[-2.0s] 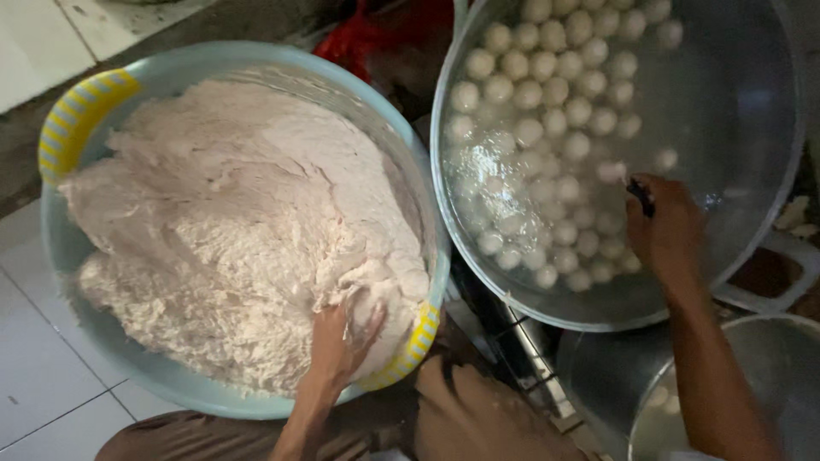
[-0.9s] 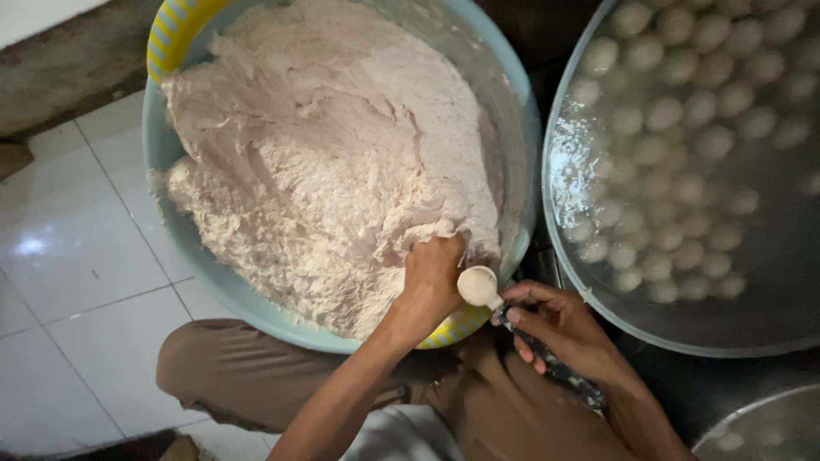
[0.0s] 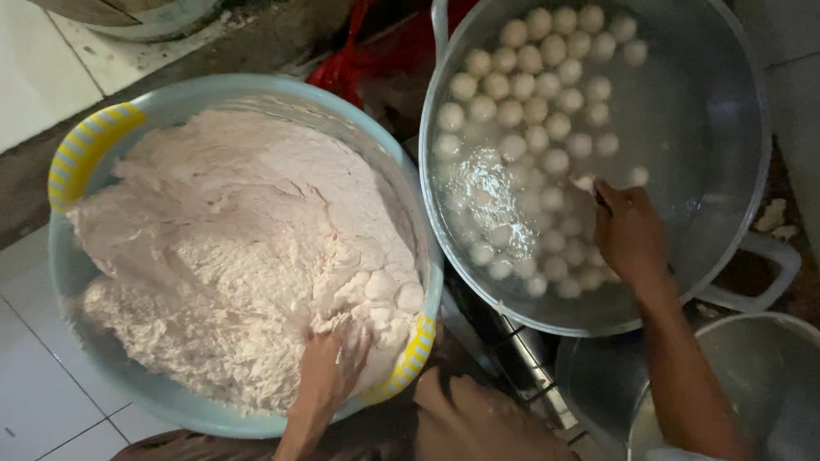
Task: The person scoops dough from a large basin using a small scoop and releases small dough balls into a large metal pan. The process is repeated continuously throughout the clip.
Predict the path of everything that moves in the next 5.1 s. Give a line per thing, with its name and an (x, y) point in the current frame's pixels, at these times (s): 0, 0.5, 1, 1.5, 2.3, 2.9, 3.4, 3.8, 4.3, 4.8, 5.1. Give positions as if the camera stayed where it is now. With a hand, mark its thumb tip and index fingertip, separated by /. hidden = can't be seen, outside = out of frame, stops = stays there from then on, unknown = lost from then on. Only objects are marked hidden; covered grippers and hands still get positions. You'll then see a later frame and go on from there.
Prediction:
small scoop with black handle: (600, 197) (423, 324) (441, 361) (554, 250) (422, 331) (451, 366) (574, 238) (564, 240) (425, 327) (445, 368) (557, 245)
dough ball: hidden (378, 310) (394, 322) (539, 221) hidden hidden hidden hidden hidden hidden hidden
dough ball: hidden hidden hidden hidden hidden (402, 331) (559, 206) hidden hidden hidden hidden
dough ball: hidden hidden hidden hidden hidden hidden hidden hidden (394, 309) (396, 334) (541, 216)
left hand: (366, 336)/(357, 322) (395, 311)/(393, 298) (397, 333)/(377, 315) (357, 334)/(347, 316) (403, 315)/(400, 303) (400, 338)/(385, 325) (369, 345)/(359, 336) (379, 333)/(375, 318) (402, 316)/(401, 298) (392, 342)/(375, 313) (361, 334)/(352, 333)
right hand: (600, 207)/(599, 181) (419, 331)/(421, 305) (424, 345)/(418, 337) (558, 248)/(549, 247) (420, 338)/(420, 312) (432, 349)/(423, 344) (574, 232)/(567, 232) (554, 240)/(556, 223) (424, 334)/(422, 313) (432, 352)/(420, 347) (562, 243)/(554, 238)

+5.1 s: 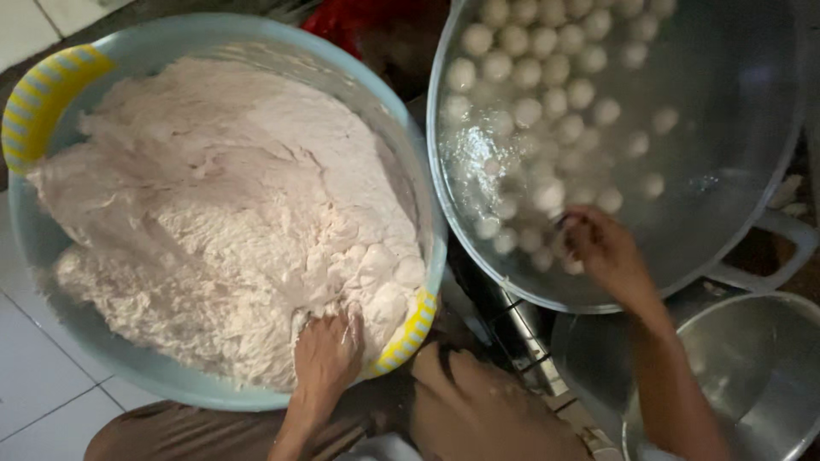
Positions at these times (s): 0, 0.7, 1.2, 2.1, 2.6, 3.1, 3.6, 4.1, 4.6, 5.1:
small scoop with black handle: (564, 225) (433, 303) (446, 337) (620, 182) (448, 300) (435, 324) (469, 295) (537, 202) (421, 295) (435, 329)
dough ball: hidden (386, 290) (404, 298) hidden hidden hidden hidden hidden hidden hidden
dough ball: hidden hidden hidden hidden (374, 290) (401, 296) (439, 269) hidden hidden hidden
left hand: (359, 318)/(351, 317) (408, 293)/(399, 278) (402, 305)/(391, 293) (362, 340)/(364, 323) (395, 284)/(391, 289) (402, 304)/(394, 286) (368, 308)/(361, 289) (362, 330)/(353, 313) (397, 287)/(388, 276) (392, 298)/(387, 279)
right hand: (570, 223)/(561, 217) (436, 314)/(436, 287) (435, 319)/(427, 314) (618, 192)/(627, 175) (445, 307)/(445, 280) (431, 319)/(423, 308) (473, 290)/(462, 278) (536, 209)/(536, 189) (420, 306)/(420, 279) (423, 313)/(416, 299)

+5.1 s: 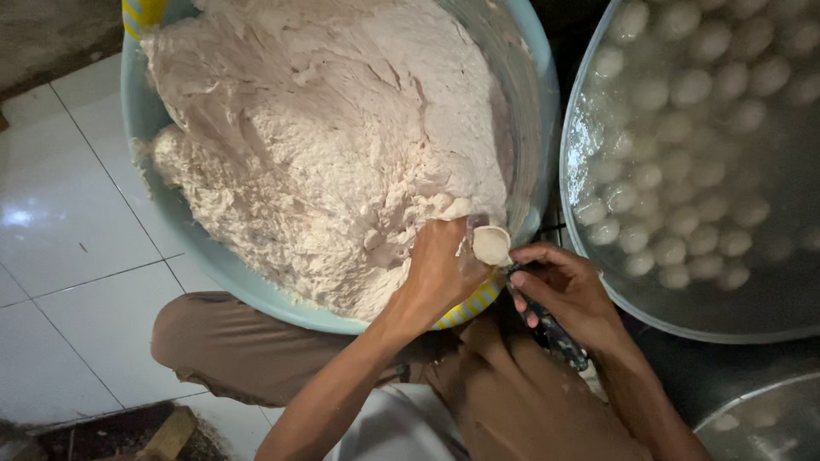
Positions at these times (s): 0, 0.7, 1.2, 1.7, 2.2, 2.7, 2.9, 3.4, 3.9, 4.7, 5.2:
small scoop with black handle: (527, 297) (587, 267) (781, 186) outside (686, 232) (514, 264) (515, 260) (522, 299) (676, 149) (503, 262) (511, 299)
dough ball: (491, 245) (564, 230) hidden hidden hidden hidden hidden hidden hidden hidden hidden
dough ball: hidden hidden hidden hidden (446, 239) (477, 235) (486, 235) (480, 246) (657, 108) hidden hidden
left hand: (495, 253)/(494, 232) (470, 230)/(451, 219) (424, 131)/(416, 120) (501, 134)/(504, 120) (459, 245)/(450, 229) (501, 249)/(493, 230) (502, 249)/(497, 232) (472, 247)/(459, 230) (436, 232)/(423, 234) (490, 232)/(479, 230) (470, 257)/(458, 241)
right hand: (518, 278)/(511, 260) (592, 265)/(583, 248) (768, 195)/(791, 166) outside (659, 240)/(683, 206) (507, 279)/(521, 251) (508, 273)/(509, 248) (503, 278)/(496, 269) (673, 146)/(665, 131) (494, 272)/(504, 245) (498, 275)/(488, 266)

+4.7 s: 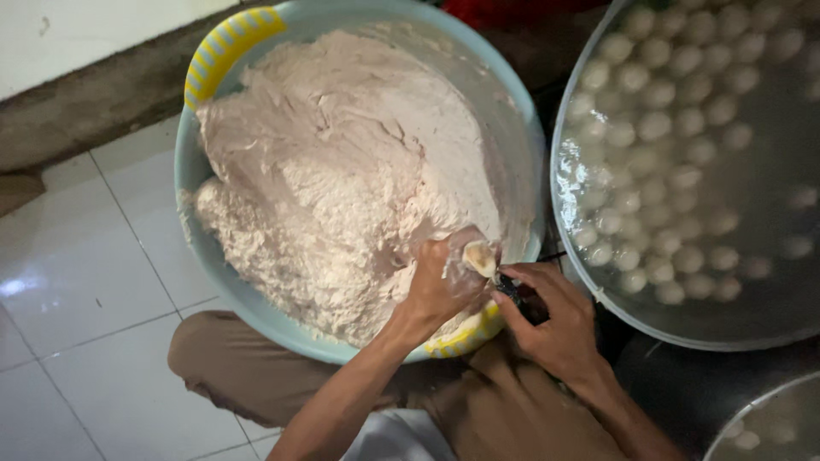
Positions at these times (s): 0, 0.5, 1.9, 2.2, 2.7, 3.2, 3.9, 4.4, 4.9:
small scoop with black handle: (507, 284) (518, 324) (564, 272) (513, 281) (523, 335) (644, 160) (510, 287) (519, 323) (603, 259)
dough ball: hidden hidden (467, 255) (483, 258) (475, 284) (615, 134) hidden hidden hidden
dough ball: hidden hidden hidden hidden hidden hidden hidden (480, 271) (581, 225)
left hand: (494, 258)/(484, 257) (477, 284)/(465, 270) (484, 259)/(478, 256) (500, 265)/(492, 248) (468, 279)/(458, 262) (428, 279)/(417, 276) (494, 266)/(483, 260) (475, 281)/(465, 266) (449, 247)/(438, 243)
right hand: (500, 295)/(507, 268) (504, 301)/(494, 293) (546, 277)/(558, 246) (508, 295)/(511, 270) (509, 311)/(498, 302) (641, 160)/(649, 140) (506, 296)/(513, 268) (506, 301)/(499, 293) (601, 257)/(590, 241)

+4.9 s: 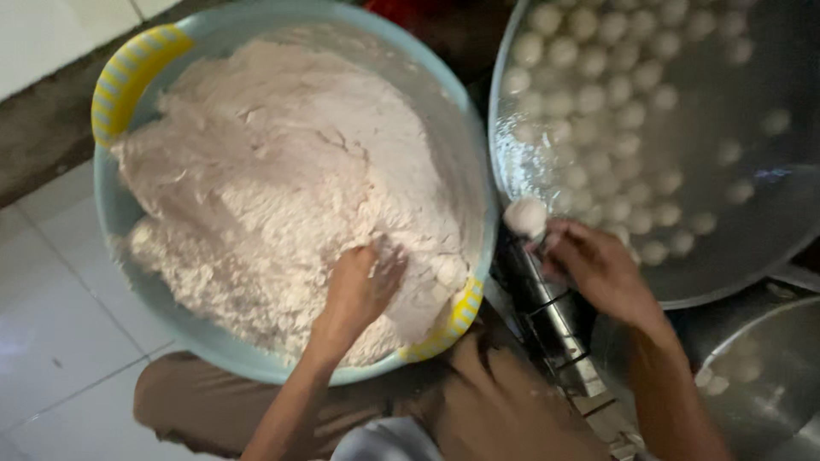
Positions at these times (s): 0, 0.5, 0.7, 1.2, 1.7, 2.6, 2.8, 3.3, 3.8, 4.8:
small scoop with black handle: (551, 246) (587, 199) (627, 189) (588, 248) (536, 266) (491, 297) (488, 304) (617, 165) (585, 201) (484, 300)
dough ball: (524, 216) (524, 186) hidden hidden hidden hidden hidden hidden hidden hidden
dough ball: hidden hidden hidden hidden (419, 250) (448, 253) (440, 259) (600, 137) hidden hidden
left hand: (402, 259)/(392, 256) (327, 149)/(303, 132) (364, 121)/(363, 119) (463, 259)/(454, 249) (437, 246)/(435, 236) (457, 267)/(451, 245) (443, 268)/(430, 252) (409, 255)/(397, 262) (413, 242)/(419, 223) (434, 259)/(424, 247)
right hand: (548, 244)/(537, 229) (580, 204)/(576, 178) (627, 198)/(626, 172) (578, 258)/(587, 231) (525, 279)/(528, 250) (475, 279)/(466, 272) (473, 282)/(462, 277) (615, 164)/(611, 153) (571, 210)/(574, 176) (468, 291)/(458, 281)

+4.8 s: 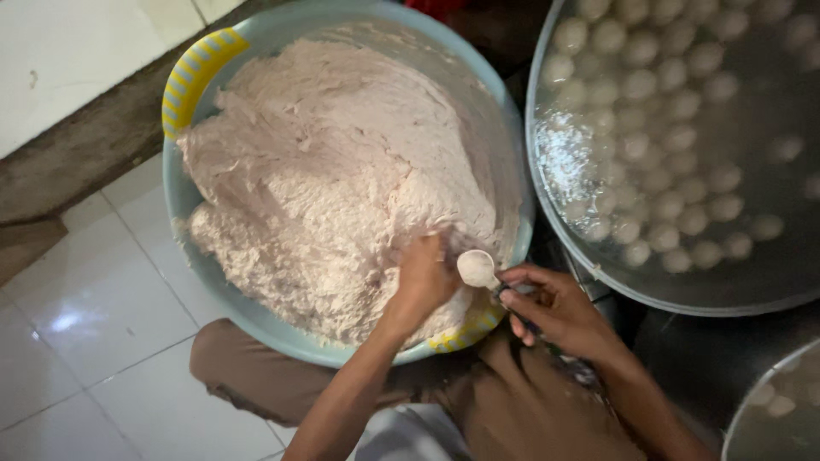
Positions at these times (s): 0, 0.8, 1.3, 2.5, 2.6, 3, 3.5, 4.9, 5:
small scoop with black handle: (518, 307) (605, 232) (509, 276) (652, 206) (655, 213) (667, 212) (555, 212) (748, 132) (762, 134)
left hand: (469, 260)/(459, 247) (456, 255)/(454, 240) (490, 257)/(482, 239) (429, 239)/(426, 221) (429, 240)/(429, 227) (415, 223)/(410, 205) (428, 235)/(427, 221) (494, 216)/(476, 213) (489, 264)/(472, 261)
right hand: (502, 297)/(492, 285) (594, 244)/(602, 215) (506, 287)/(506, 264) (645, 203)/(640, 201) (640, 199)/(635, 206) (619, 209)/(648, 201) (530, 227)/(543, 207) (747, 147)/(747, 131) (760, 149)/(764, 126)

